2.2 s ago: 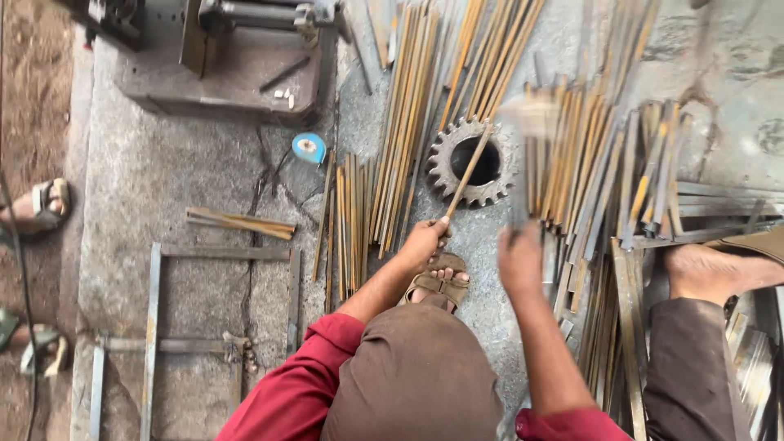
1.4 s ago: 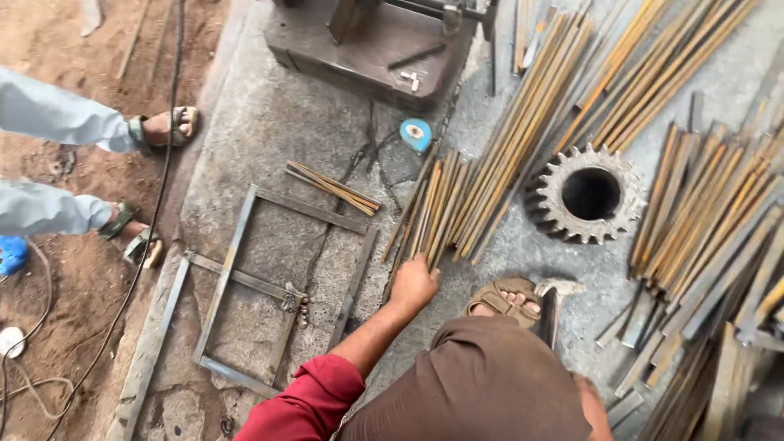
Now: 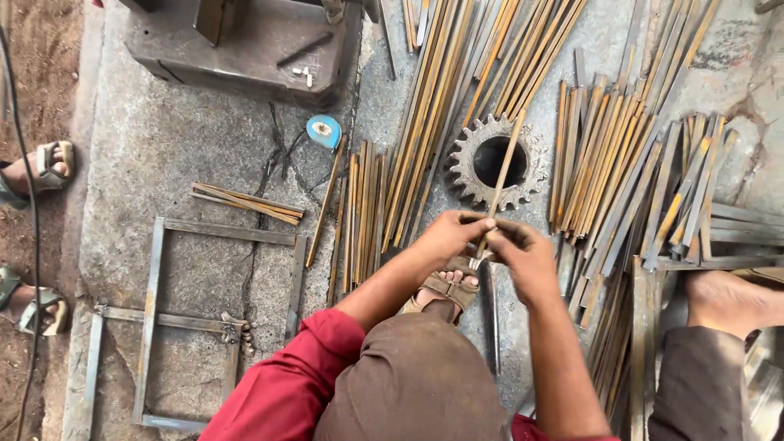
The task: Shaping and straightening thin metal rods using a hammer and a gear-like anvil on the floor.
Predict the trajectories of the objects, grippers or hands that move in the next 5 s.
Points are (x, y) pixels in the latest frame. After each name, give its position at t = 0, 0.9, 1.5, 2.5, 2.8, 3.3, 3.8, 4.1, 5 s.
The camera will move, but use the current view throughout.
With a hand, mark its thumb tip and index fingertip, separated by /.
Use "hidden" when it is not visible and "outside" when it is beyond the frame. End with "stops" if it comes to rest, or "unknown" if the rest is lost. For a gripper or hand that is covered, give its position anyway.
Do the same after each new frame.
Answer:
claw hammer: (492, 306) (500, 296) (650, 205) (537, 281) (503, 298) (501, 293) (493, 301) (493, 301) (566, 261)
thin rusty metal rod: (500, 186) (536, 150) (488, 152) (506, 177) (544, 160) (547, 151) (520, 181) (519, 191) (496, 165)
left hand: (490, 222)/(496, 223) (533, 160)/(552, 166) (464, 199)/(469, 211) (490, 208)/(506, 217) (539, 167)/(562, 180) (542, 160)/(568, 171) (476, 203)/(500, 224) (511, 229)/(517, 233) (468, 209)/(465, 222)
right hand: (493, 236)/(493, 222) (492, 329)/(498, 327) (579, 253)/(591, 248) (519, 310)/(524, 321) (493, 327)/(498, 330) (493, 326)/(504, 315) (515, 228)/(526, 233) (519, 178)/(510, 192) (546, 293)/(544, 297)

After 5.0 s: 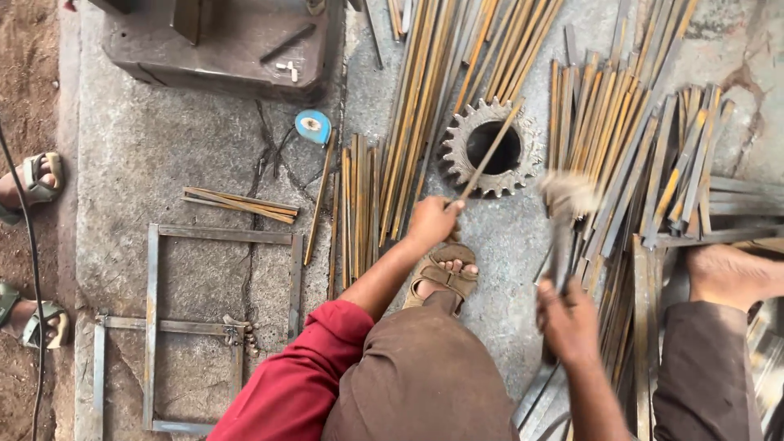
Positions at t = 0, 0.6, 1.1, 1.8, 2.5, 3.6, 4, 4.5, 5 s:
claw hammer: (561, 251) (640, 105) (520, 289) (505, 301) (505, 301) (505, 301) (506, 305) (656, 254) (679, 158)
thin rusty metal rod: (486, 159) (483, 168) (377, 207) (360, 199) (362, 195) hidden hidden hidden hidden
thin rusty metal rod: hidden hidden hidden hidden hidden (504, 156) (510, 146) (489, 142) (482, 154)
left hand: (461, 204)/(459, 218) (459, 212)/(455, 225) (394, 237)/(400, 232) (366, 228)/(361, 227) (370, 226)/(362, 230) (502, 177)/(512, 180) (507, 159)/(527, 156) (459, 186)/(453, 195) (455, 201)/(449, 205)
right hand: (542, 285)/(541, 289) (587, 158)/(593, 157) (518, 319)/(518, 323) (600, 195)/(621, 185) (587, 195)/(617, 188) (507, 304)/(517, 302) (494, 336)/(502, 331) (564, 289)/(581, 278) (596, 212)/(611, 208)

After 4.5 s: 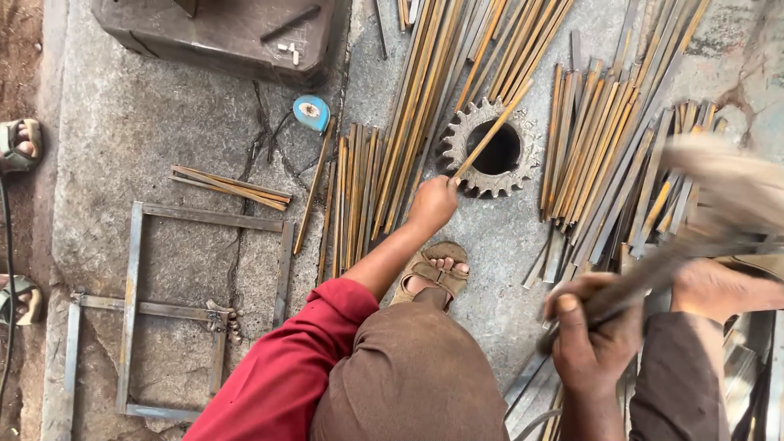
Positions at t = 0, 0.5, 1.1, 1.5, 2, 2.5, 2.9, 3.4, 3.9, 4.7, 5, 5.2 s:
claw hammer: (662, 260) (686, 163) (552, 227) (506, 283) (511, 286) (696, 228) (597, 192) (519, 278) (547, 267) (553, 249) (508, 288) (508, 288)
thin rusty metal rod: (490, 135) (483, 147) (482, 150) (525, 133) (515, 143) (504, 120) (493, 138) (521, 127) (520, 125) (489, 159) (500, 220) (489, 234)
left hand: (457, 178)/(450, 188) (452, 194)/(446, 197) (463, 185)/(477, 194) (521, 141)/(543, 152) (516, 165)/(529, 175) (469, 164)/(467, 184) (464, 175)/(467, 190) (521, 138)/(534, 149) (521, 135)/(537, 148) (476, 203)/(479, 201) (490, 249)/(482, 245) (484, 241)/(489, 244)
right hand: (570, 292)/(587, 282) (600, 213)/(615, 210) (519, 279)/(524, 285) (488, 317)/(491, 325) (494, 316)/(494, 317) (576, 252)/(583, 253) (545, 247)/(557, 243) (498, 321)/(499, 324) (519, 316)/(520, 315) (527, 299)/(531, 308) (513, 283)/(550, 242) (517, 239)/(522, 220)

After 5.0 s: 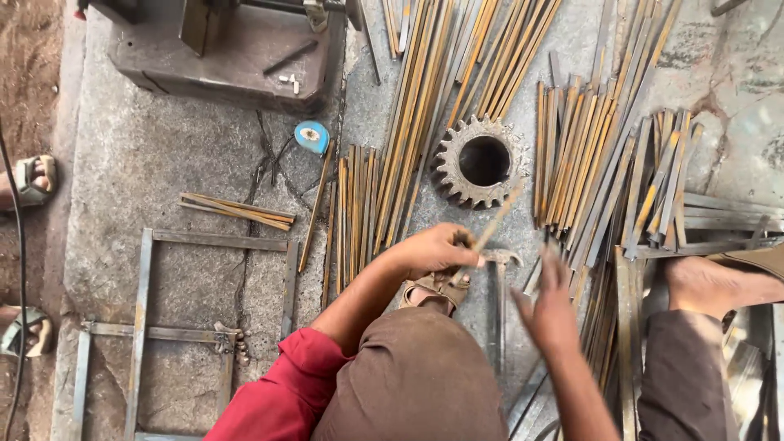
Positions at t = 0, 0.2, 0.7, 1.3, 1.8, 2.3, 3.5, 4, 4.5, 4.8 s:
claw hammer: (500, 306) (500, 306) (500, 306) (509, 295) (536, 178) (528, 281) (554, 190) (579, 265) (538, 286) (538, 285)
thin rusty metal rod: (489, 233) (480, 247) (503, 172) (497, 162) (481, 151) (501, 154) (502, 132) (504, 154) (522, 143) (523, 141)
left hand: (481, 261)/(474, 258) (474, 253)/(480, 256) (494, 200)/(510, 201) (490, 195)/(498, 199) (456, 193)/(453, 196) (499, 173)/(512, 181) (474, 179)/(448, 180) (494, 171)/(502, 181) (518, 149)/(541, 156) (518, 148)/(544, 149)
right hand: (508, 295)/(541, 253) (508, 251)/(511, 232) (521, 183)/(507, 187) (501, 315)/(500, 310) (513, 217)/(525, 213) (507, 317)/(508, 326) (534, 227)/(542, 224) (543, 310)/(549, 318) (513, 329)/(517, 336) (515, 329)/(519, 336)

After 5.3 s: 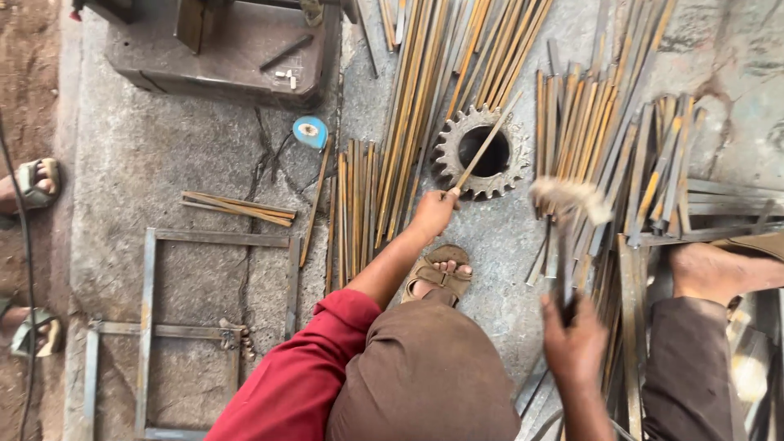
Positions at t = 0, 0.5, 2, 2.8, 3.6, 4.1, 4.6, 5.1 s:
claw hammer: (567, 251) (576, 219) (616, 254) (644, 310) (692, 296) stops
thin rusty metal rod: (485, 147) (476, 144) (325, 230) hidden hidden hidden hidden hidden
thin rusty metal rod: hidden hidden hidden hidden hidden (633, 109) (595, 129) (518, 148)
left hand: (457, 190)/(455, 207) (446, 187)/(443, 207) (339, 291)/(333, 280) outside outside outside/(260, 405) (298, 371)/(332, 320) (511, 193)/(519, 193)
right hand: (548, 301)/(557, 303) (517, 256)/(532, 254) (634, 297)/(618, 295) (604, 335)/(631, 333) (517, 326)/(522, 314) (602, 151)/(622, 149) (566, 171)/(573, 163) (547, 199)/(544, 192)

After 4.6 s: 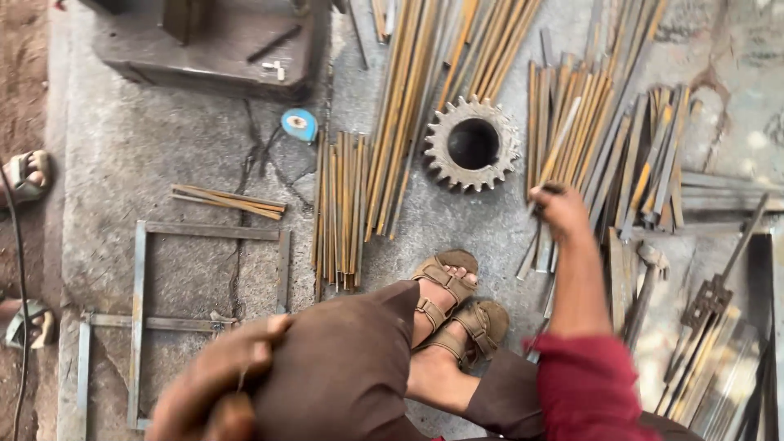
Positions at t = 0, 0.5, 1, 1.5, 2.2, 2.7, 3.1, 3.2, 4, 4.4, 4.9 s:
claw hammer: (641, 300) (641, 300) (664, 313) (654, 319) (595, 237) (538, 196) (623, 204) (622, 198) (532, 195) (523, 291) (505, 296)
thin rusty metal rod: (554, 153) (475, 179) (490, 161) (468, 175) (477, 141) (477, 139) (469, 155) (466, 153) (455, 185) (488, 174) (493, 167)
left hand: (248, 383)/(279, 345) (471, 219)/(481, 218) (485, 173)/(504, 171) (460, 220)/(462, 222) (451, 190)/(420, 193) (454, 196)/(423, 198) (439, 208)/(435, 218) (437, 210)/(435, 218) (426, 239)/(420, 247) (486, 198)/(492, 212) (497, 189)/(505, 203)
right hand: (530, 193)/(538, 184) (505, 222)/(506, 215) (651, 331)/(685, 335) (649, 338)/(663, 337) (577, 286)/(584, 267) (518, 237)/(537, 230) (563, 244)/(581, 242) (559, 229)/(570, 222) (508, 225)/(522, 222) (502, 318)/(508, 317) (496, 318)/(501, 319)

